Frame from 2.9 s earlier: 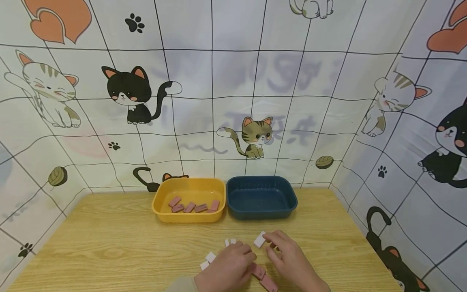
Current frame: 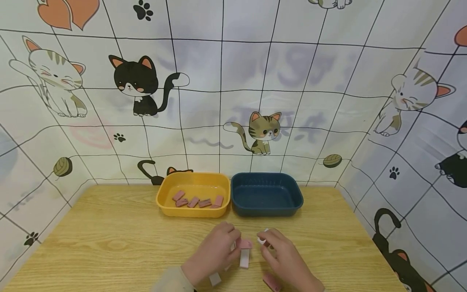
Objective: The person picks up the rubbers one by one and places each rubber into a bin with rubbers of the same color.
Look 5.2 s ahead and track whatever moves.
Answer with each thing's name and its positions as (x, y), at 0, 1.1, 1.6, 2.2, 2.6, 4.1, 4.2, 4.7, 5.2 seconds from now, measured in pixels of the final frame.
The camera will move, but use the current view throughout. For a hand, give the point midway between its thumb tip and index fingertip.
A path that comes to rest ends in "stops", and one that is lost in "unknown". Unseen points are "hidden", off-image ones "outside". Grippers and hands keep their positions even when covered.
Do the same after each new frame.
pink rubber: (244, 243) (228, 225) (222, 216) (217, 207) (216, 199) (214, 196) stops
left hand: (242, 247) (229, 230) (222, 220) (216, 210) (213, 202) (213, 196) stops
right hand: (262, 242) (253, 233) (251, 228) (248, 226) stops

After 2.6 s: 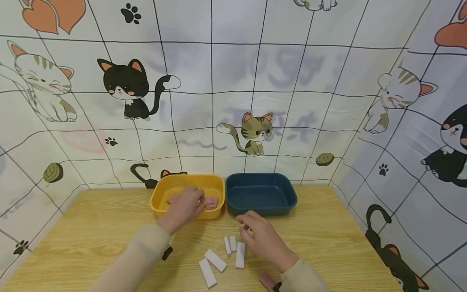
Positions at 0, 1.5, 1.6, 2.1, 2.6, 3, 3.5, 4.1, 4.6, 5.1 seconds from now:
left hand: (207, 204) (207, 197) (207, 197) (209, 198) (209, 196) (211, 195) (218, 200) (230, 221) (239, 237) (245, 250)
right hand: (241, 225) (239, 226) (239, 226) (239, 227) (239, 227) (244, 224) (251, 225) (256, 228) (260, 230) (263, 232)

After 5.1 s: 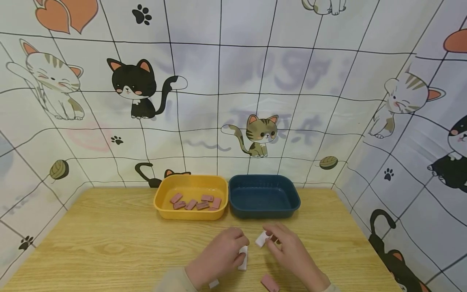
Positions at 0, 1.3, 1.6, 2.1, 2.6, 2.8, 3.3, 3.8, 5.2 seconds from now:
pink rubber: (270, 283) (270, 283) (270, 283) (271, 286) (272, 286) (271, 286) (268, 282) (260, 273) (230, 234)
left hand: (249, 252) (265, 282) (272, 287) (273, 290) (274, 287) (274, 286) (273, 283) (260, 274) (228, 239)
right hand: (266, 233) (271, 241) (271, 243) (273, 246) (273, 247) (272, 247) (272, 246) (269, 245) (262, 244)

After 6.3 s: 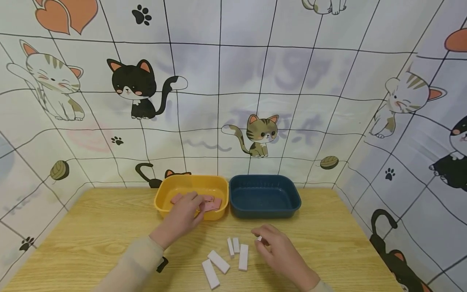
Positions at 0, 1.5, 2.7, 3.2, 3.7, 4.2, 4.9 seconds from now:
pink rubber: (209, 206) (196, 195) (194, 196) stops
left hand: (206, 211) (195, 199) (196, 196) (194, 192) (194, 196) (202, 201) (212, 213)
right hand: (255, 237) (246, 223) (246, 227) (246, 227) (246, 227) (250, 230) (256, 230)

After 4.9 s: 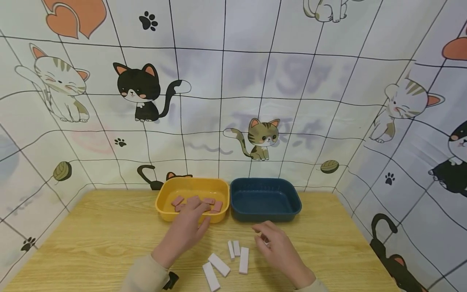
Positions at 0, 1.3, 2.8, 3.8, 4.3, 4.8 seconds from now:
white rubber: hidden (263, 242) (264, 242) (261, 242) (258, 232) (256, 219)
left hand: (214, 215) (228, 237) (248, 264) (247, 254) (244, 245) (242, 240)
right hand: (257, 233) (266, 236) (269, 240) (269, 245) (266, 233) (264, 222)

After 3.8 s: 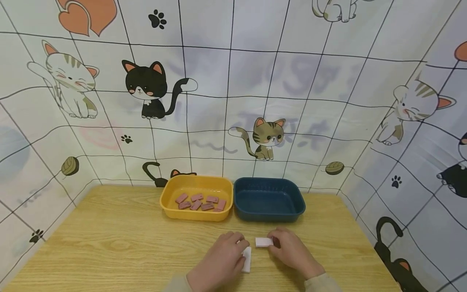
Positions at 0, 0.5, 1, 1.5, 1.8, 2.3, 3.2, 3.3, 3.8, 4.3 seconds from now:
white rubber: (264, 242) (262, 231) (259, 218) (257, 209) (253, 205) (251, 205) (248, 210) stops
left hand: (250, 253) (247, 244) (245, 238) (244, 233) (244, 231) (243, 232) (240, 232) (239, 232) (234, 230) (232, 231)
right hand: (272, 245) (269, 233) (268, 222) (264, 212) (261, 208) (259, 207) (256, 206) (257, 206) (261, 207) (255, 213)

